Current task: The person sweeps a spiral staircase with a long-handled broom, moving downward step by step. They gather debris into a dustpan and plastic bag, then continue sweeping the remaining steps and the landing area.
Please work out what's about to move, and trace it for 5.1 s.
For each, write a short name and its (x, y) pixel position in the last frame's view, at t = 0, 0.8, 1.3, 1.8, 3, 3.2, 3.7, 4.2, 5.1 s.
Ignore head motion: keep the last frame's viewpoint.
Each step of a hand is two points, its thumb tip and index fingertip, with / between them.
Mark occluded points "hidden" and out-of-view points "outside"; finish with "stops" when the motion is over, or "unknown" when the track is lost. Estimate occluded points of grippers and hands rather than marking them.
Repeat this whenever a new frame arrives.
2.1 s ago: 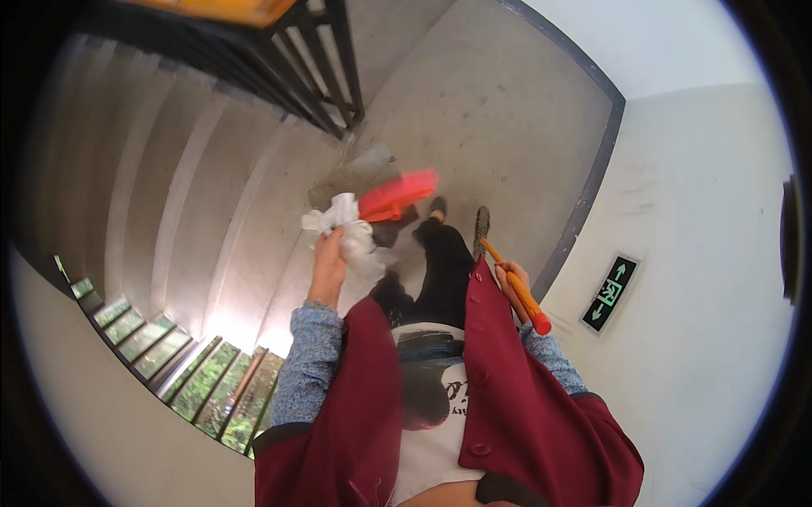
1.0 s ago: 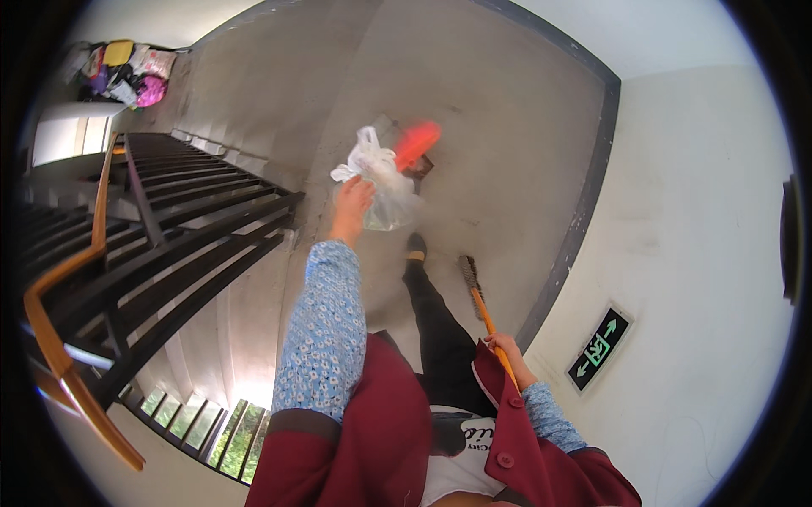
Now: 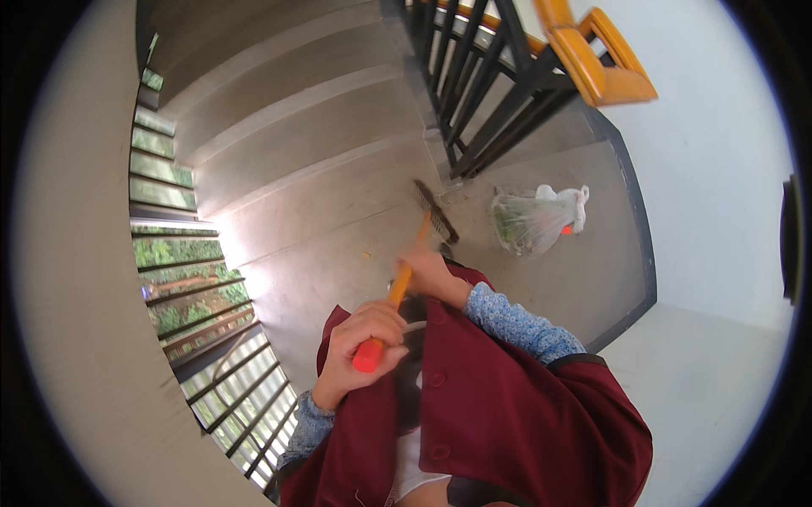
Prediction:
orange-handled broom: (411, 260) (310, 233) (250, 247) (210, 280) (175, 282) (170, 277) (208, 323) (245, 364) (180, 258)
left hand: (408, 346)/(397, 343) (292, 303)/(284, 310) (240, 295)/(235, 300) (193, 350)/(189, 352) (154, 299)/(150, 307) (151, 314)/(146, 320) (208, 372)/(202, 380) (241, 400)/(238, 408) (169, 289)/(163, 294)
right hand: (397, 273)/(401, 267) (324, 264)/(327, 255) (265, 258)/(271, 255) (236, 290)/(239, 284) (203, 304)/(203, 297) (200, 300)/(201, 295) (238, 331)/(239, 324) (271, 363)/(273, 355) (206, 266)/(206, 261)

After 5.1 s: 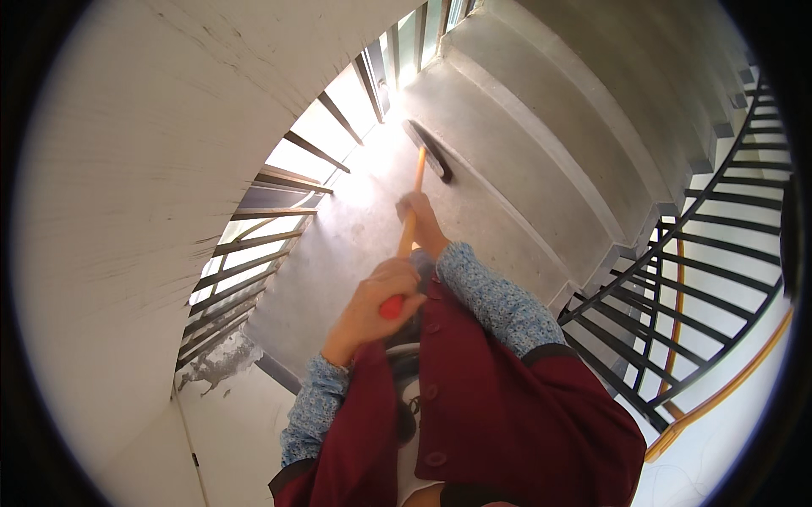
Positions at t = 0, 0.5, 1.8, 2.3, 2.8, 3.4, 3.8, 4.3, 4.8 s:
orange-handled broom: (412, 210) (373, 186) (412, 357) (420, 396) (464, 402) (446, 368) (422, 355) (387, 349) (361, 281)
left hand: (421, 299)/(409, 298) (347, 257)/(334, 266) (410, 448)/(395, 445) (432, 462)/(421, 461) (490, 464)/(484, 460) outside outside (347, 426)/(350, 418) (346, 375)/(344, 368)
right hand: (395, 211)/(403, 210) (362, 198)/(371, 195) (403, 337)/(410, 338) (402, 374)/(413, 373) (455, 390)/(449, 385) (450, 363)/(444, 367) (442, 367)/(440, 373) (403, 359)/(406, 364) (411, 290)/(425, 287)

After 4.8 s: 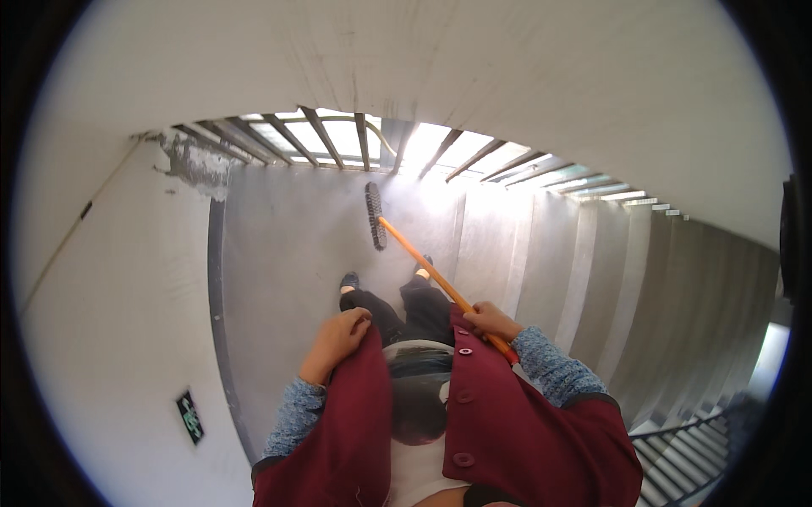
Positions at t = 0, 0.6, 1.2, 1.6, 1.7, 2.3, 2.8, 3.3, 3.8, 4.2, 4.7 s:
orange-handled broom: (431, 270) (433, 199) (380, 149) (381, 154) (378, 152) (366, 151) (369, 158) (341, 164) (341, 159) stops
left hand: (367, 324)/(368, 317) (361, 304)/(360, 298) (389, 289)/(387, 286) (407, 239)/(408, 238) (402, 231)/(403, 229) (382, 200)/(380, 197) (370, 208)/(365, 201) (363, 212)/(358, 204) (362, 214)/(357, 207) stops
right hand: (463, 314)/(467, 321) (464, 213)/(469, 222) (414, 165)/(424, 167) (401, 157)/(409, 157) (400, 152)/(407, 152) (390, 145)/(395, 143) (383, 155)/(387, 151) (358, 155)/(363, 151) (367, 151)/(373, 147) (369, 150)/(374, 147) (354, 154)/(360, 151)

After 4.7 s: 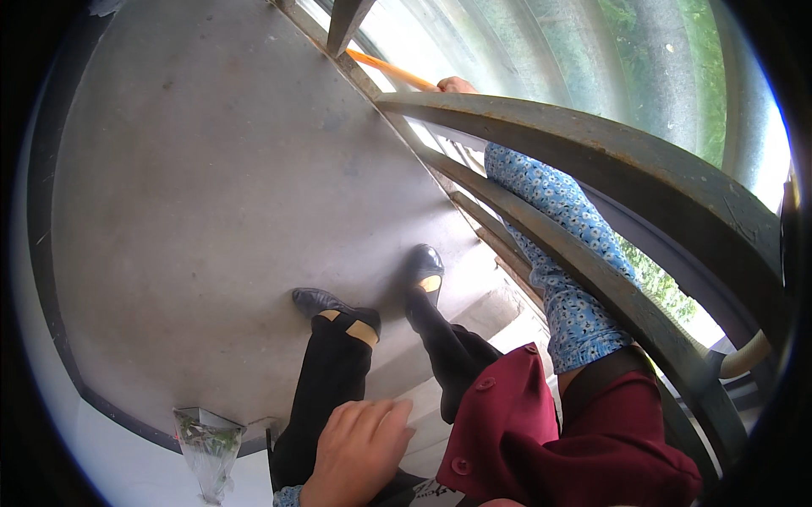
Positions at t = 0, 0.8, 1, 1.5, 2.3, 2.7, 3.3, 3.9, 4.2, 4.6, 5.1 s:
orange-handled broom: (396, 72) (391, 84) (405, 89) (450, 136) (441, 125) (541, 243) (506, 197) (527, 257) (531, 257) (534, 261) (539, 262)
left hand: (409, 430)/(406, 403) (442, 427)/(444, 401) (455, 420)/(457, 397) (482, 412)/(482, 393) (487, 403)/(487, 385) (486, 395)/(483, 384) (480, 421)/(480, 399) (496, 411)/(493, 394) (520, 329)/(520, 311) (566, 284)/(573, 268) (568, 283)/(569, 272)
right hand: (429, 97)/(440, 100) (442, 110)/(452, 113) (475, 139)/(484, 142) (481, 149)/(489, 148) (535, 198)/(541, 194) (564, 252)/(566, 243) (539, 228)/(540, 222) (572, 265)/(570, 256) (611, 288)/(607, 275) (574, 241)/(570, 231) (511, 323)/(510, 301)

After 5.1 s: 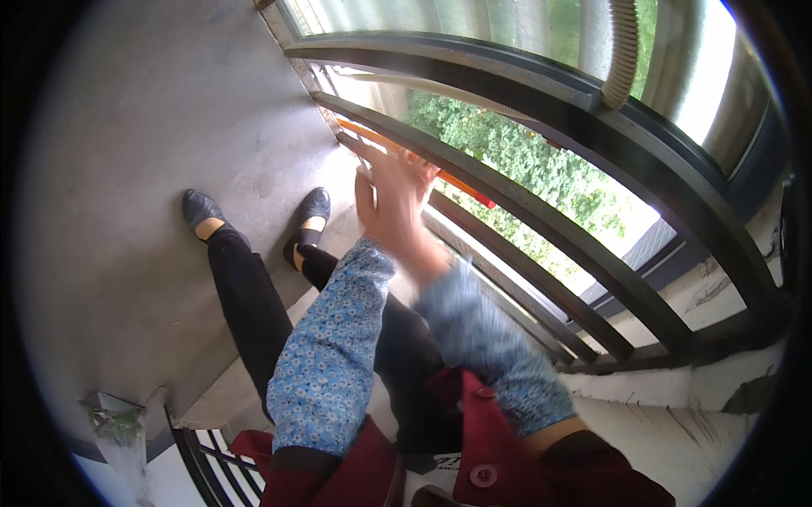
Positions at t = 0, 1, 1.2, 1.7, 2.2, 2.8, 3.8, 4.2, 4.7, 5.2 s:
orange-handled broom: (400, 152) (456, 202) (451, 217) (421, 200) (391, 183) (406, 192) (417, 205) (425, 209) (434, 215) (412, 218)
left hand: (433, 173)/(433, 163) (467, 196)/(464, 188) (459, 187)/(454, 179) (427, 311)/(430, 295) (420, 326)/(421, 309) (414, 315)/(412, 300) (412, 317)/(412, 303) (414, 321)/(414, 305) (401, 309)/(399, 297) (384, 347)/(384, 340)
right hand: (365, 185)/(362, 158) (482, 209)/(482, 205) (475, 210)/(476, 206) (457, 220)/(461, 214) (433, 206)/(438, 201) (443, 223)/(448, 218) (439, 222)/(445, 219) (437, 219)/(443, 216) (445, 234)/(452, 231) (454, 252)/(460, 248)

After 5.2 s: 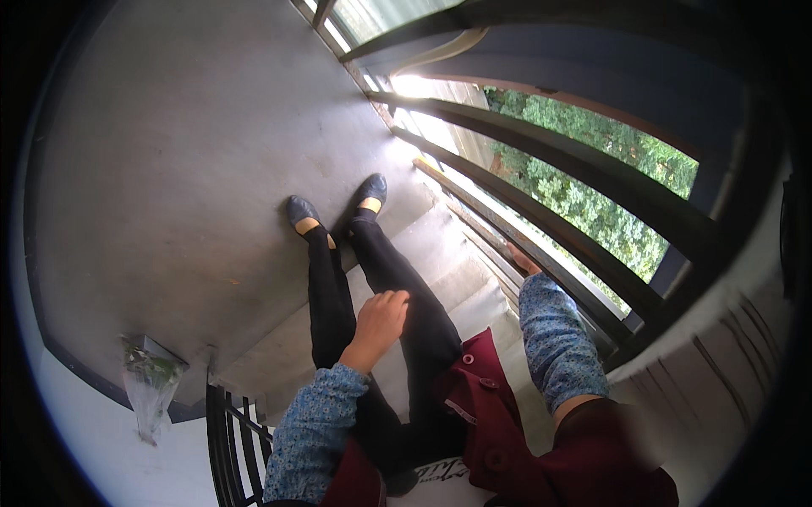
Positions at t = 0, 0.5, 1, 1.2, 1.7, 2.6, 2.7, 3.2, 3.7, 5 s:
orange-handled broom: (463, 207) (486, 225) (484, 292) (458, 334) (315, 381) (224, 464) (230, 483) (278, 487) (346, 505) (360, 368)
left hand: (404, 305)/(405, 298) (349, 357)/(347, 350) (242, 378)/(240, 367) (193, 375)/(192, 362) (167, 401)/(169, 388) (153, 506)/outside outside outside outside (319, 492)/(326, 490)
right hand: (503, 241)/(511, 240) (498, 296)/(501, 300) (460, 385)/(463, 389) (420, 434)/(423, 435) (284, 457)/(285, 454) (210, 468)/(201, 460) (215, 485)/(206, 479) (263, 453)/(257, 445) (309, 473)/(282, 457) (322, 310)/(302, 305)

